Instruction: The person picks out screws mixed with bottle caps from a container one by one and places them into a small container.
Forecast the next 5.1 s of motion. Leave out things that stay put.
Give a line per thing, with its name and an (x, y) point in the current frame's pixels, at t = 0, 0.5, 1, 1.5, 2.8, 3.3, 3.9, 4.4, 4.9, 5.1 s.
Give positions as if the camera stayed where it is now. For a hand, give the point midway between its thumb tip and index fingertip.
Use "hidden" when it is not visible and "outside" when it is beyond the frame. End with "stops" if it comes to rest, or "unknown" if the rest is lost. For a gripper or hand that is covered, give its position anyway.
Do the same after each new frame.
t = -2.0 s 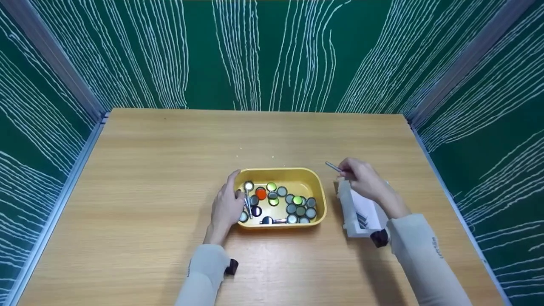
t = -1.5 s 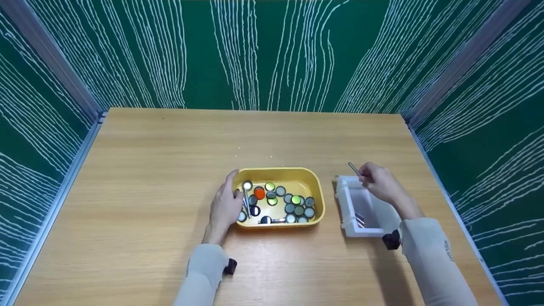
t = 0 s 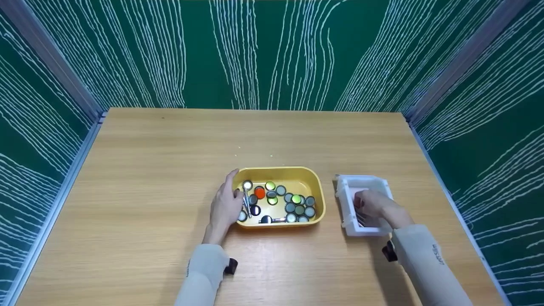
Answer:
silver threaded rod: (271, 223) (271, 223) (271, 223) (271, 223) (273, 219) (275, 217) (277, 208) (284, 194) (311, 181) (321, 178)
right hand: (369, 208) (369, 203) (359, 177) (313, 190) (289, 215) (291, 215) (295, 208) (305, 195) (327, 183) (338, 180)

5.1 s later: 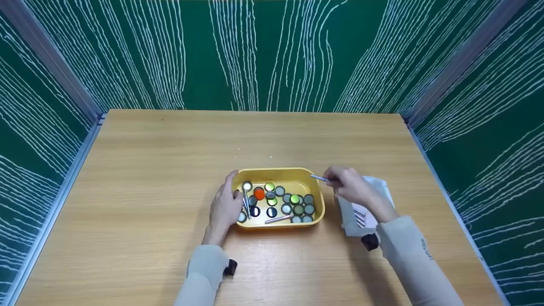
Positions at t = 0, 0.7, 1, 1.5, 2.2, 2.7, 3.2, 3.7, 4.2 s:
silver threaded rod: (320, 178) (345, 174) (353, 176) (355, 183) (358, 210) stops
right hand: (337, 180) (360, 178) (368, 180) (371, 189) (370, 205) (371, 207) (370, 195) (350, 175) (322, 184)

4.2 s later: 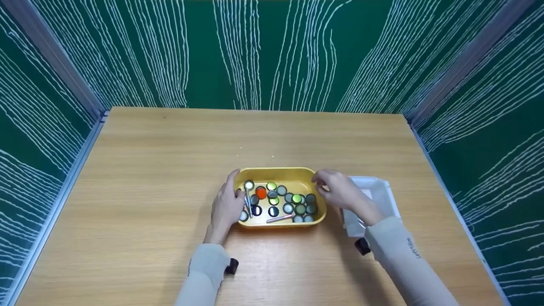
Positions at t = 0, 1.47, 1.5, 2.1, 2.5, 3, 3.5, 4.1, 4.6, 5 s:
silver threaded rod: (280, 218) (282, 211) (283, 211) (283, 202) (296, 184) (323, 167) (343, 165) (357, 178) (357, 194) (359, 205)
right hand: (324, 184) (298, 210) (298, 209) (301, 202) (314, 189) (338, 171) (360, 169) (372, 183) (371, 192) (370, 198)

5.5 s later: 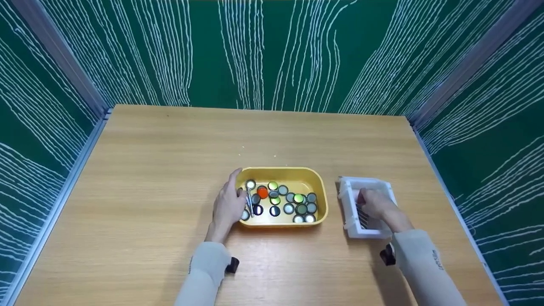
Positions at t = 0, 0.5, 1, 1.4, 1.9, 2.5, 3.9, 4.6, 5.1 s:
silver hex-head bolt: (250, 198) (250, 198) (250, 198) (250, 198) (250, 198) (250, 198) (277, 201) (278, 196) (281, 203)
right hand: (371, 202) (370, 203) (371, 186) (343, 178) (283, 201) (267, 204) (295, 196) (297, 197) (300, 201)

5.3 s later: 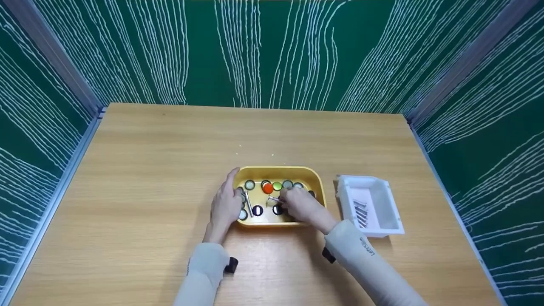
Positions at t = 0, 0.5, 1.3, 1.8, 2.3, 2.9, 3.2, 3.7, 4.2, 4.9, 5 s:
silver hex-head bolt: (277, 200) (301, 181) (352, 161) (363, 173) (359, 191) (358, 198) stops
right hand: (295, 202) (312, 186) (363, 166) (376, 178) (369, 189) (369, 195) (369, 196) (369, 198) (367, 176) (311, 178) (300, 183)

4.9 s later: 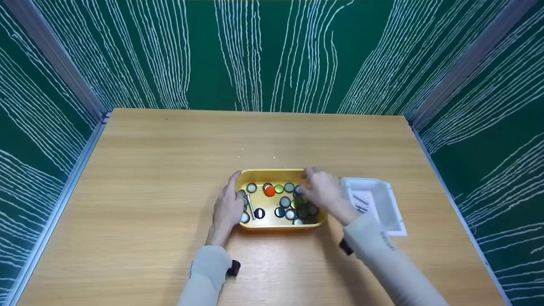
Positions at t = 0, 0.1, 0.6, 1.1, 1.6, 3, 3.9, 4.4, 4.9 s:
silver hex-head bolt: (250, 207) (250, 207) (250, 207) (253, 204) (261, 200) (285, 212) (321, 169) (347, 168) (365, 175)
right hand: (313, 180) (301, 186) (268, 206) (268, 206) (280, 202) (304, 213) (333, 174) (361, 172) (379, 181)

